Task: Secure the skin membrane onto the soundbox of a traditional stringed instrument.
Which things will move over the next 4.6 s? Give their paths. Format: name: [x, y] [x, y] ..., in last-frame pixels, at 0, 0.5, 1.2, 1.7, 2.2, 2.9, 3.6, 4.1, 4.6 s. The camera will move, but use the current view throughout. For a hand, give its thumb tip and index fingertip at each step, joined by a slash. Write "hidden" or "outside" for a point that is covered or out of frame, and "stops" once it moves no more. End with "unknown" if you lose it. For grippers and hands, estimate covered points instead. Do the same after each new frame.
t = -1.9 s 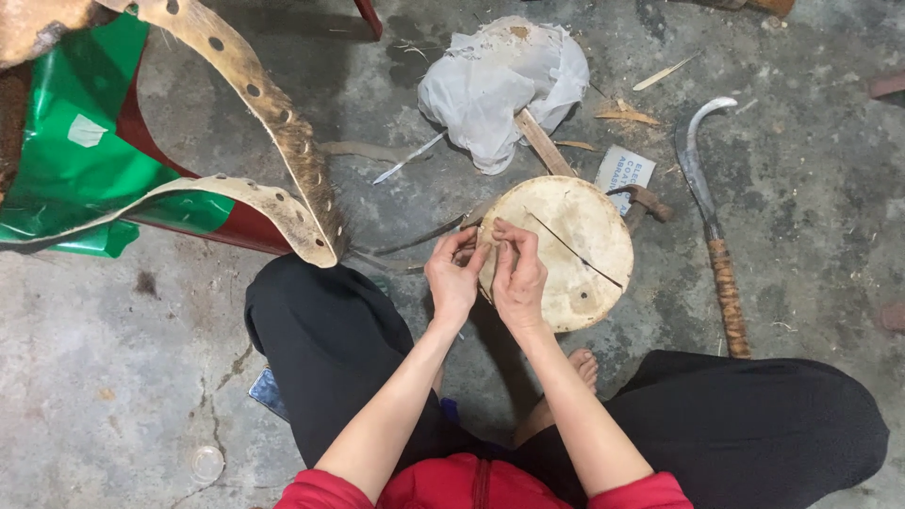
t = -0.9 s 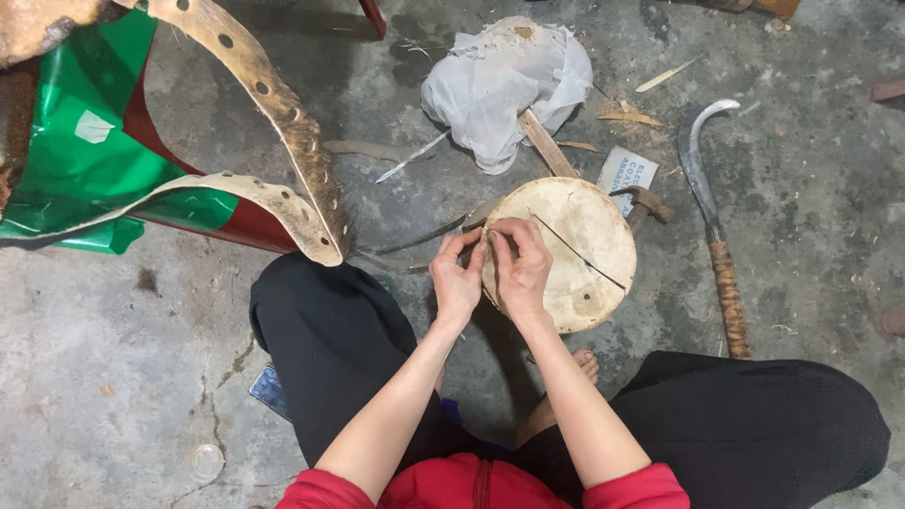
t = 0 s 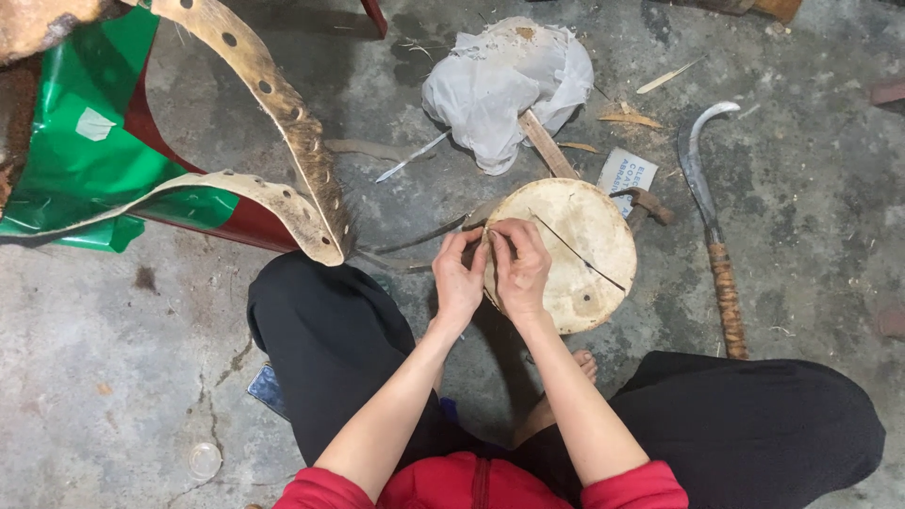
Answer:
right hand: [493, 230]/[490, 230] [492, 230]/[488, 230] [493, 231]/[489, 233] [495, 228]/[492, 228] [648, 255]/[650, 257] [660, 284]/[657, 287] [658, 285]/[656, 287] [668, 290]/[668, 290] [642, 297]/[633, 296]

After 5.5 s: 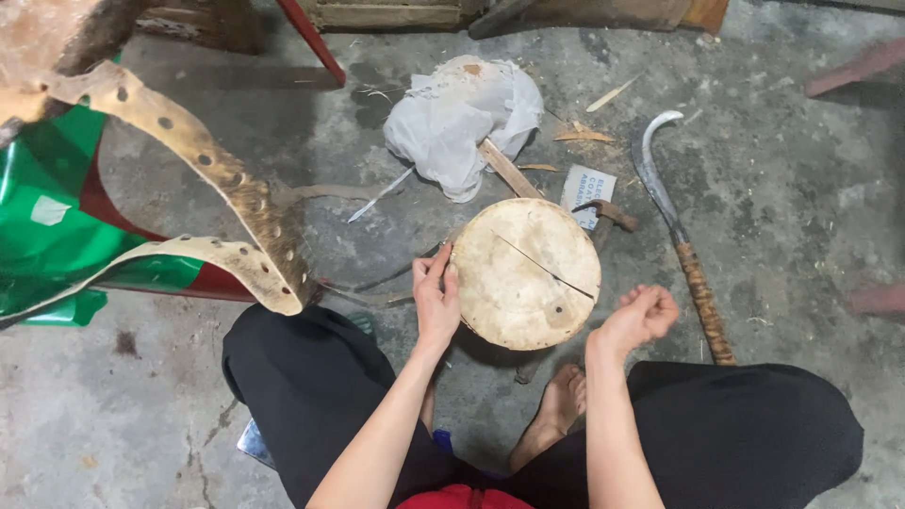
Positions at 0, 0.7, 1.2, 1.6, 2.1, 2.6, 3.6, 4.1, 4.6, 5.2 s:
right hand: [653, 292]/[653, 295] [458, 261]/[457, 260] stops

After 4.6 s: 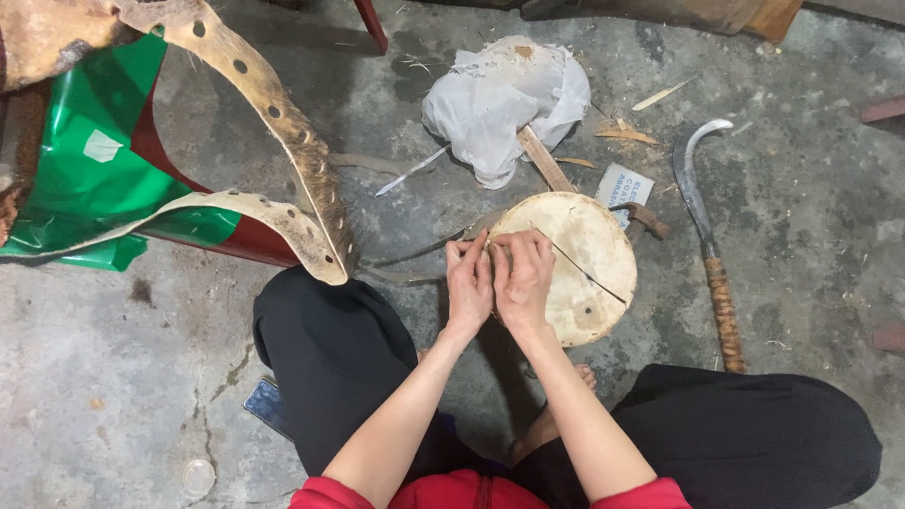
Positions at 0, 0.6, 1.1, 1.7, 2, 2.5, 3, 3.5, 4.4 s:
wooden-handled claw hammer: [638, 222] [638, 222] [638, 222] [638, 222] [638, 222] [638, 222] [638, 222] [638, 222] [618, 291]
left hand: [480, 257]/[485, 231] [481, 257]/[486, 232] [481, 258]/[485, 232] [487, 257]/[480, 236] [483, 254]/[482, 246] [481, 254]/[482, 250] [481, 251]/[482, 249] [483, 252]/[483, 252] [468, 246]/[467, 249]
right hand: [495, 246]/[493, 246] [493, 245]/[493, 246] [490, 244]/[491, 246] [488, 246]/[488, 246] [486, 247]/[487, 249] [487, 250]/[487, 251] [487, 250]/[486, 250] [698, 227]/[676, 225] [616, 292]/[623, 301]

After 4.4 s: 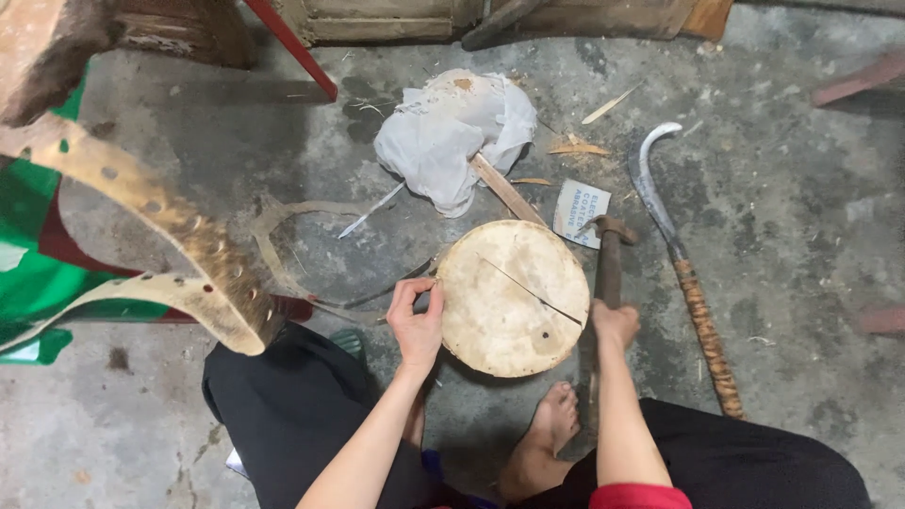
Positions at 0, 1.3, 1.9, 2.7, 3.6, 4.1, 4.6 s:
wooden-handled claw hammer: [605, 304] [470, 391] [470, 388] [471, 388] [476, 392] [605, 373] [562, 376]
left hand: [437, 285]/[435, 289] [424, 299]/[421, 303] [424, 300]/[423, 301] [425, 299]/[424, 299] [427, 297]/[426, 301] [427, 292]/[425, 295] [427, 287]/[422, 287]
right hand: [602, 305]/[611, 314] [459, 423]/[467, 393] [460, 421]/[470, 389] [461, 420]/[471, 389] [466, 430]/[477, 392] [600, 344]/[644, 335] [582, 315]/[578, 320]

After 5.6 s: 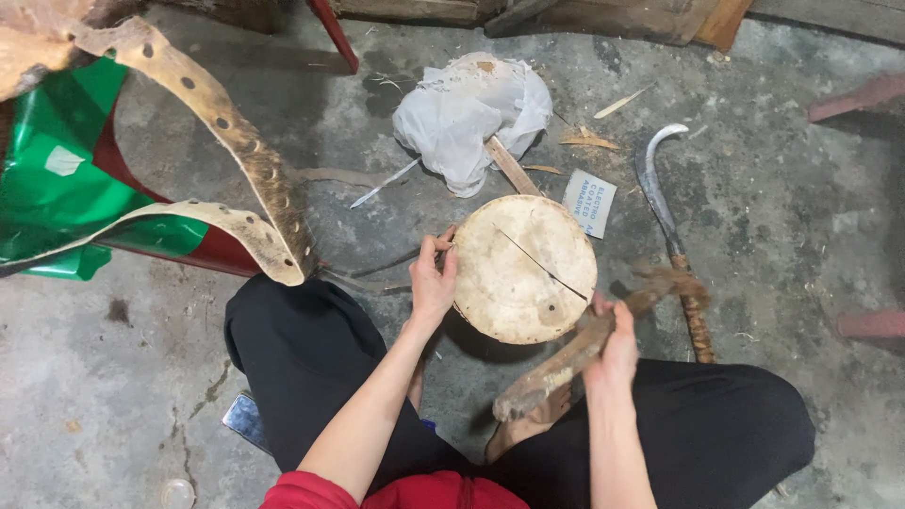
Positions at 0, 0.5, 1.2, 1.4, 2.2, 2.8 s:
wooden-handled claw hammer: [590, 342] [579, 342] [491, 343] [491, 346] [588, 328] [588, 303]
right hand: [621, 304]/[606, 307] [558, 355]/[564, 332] [480, 361]/[483, 328] [478, 361]/[481, 329] [576, 311]/[587, 303] [587, 275]/[618, 263]

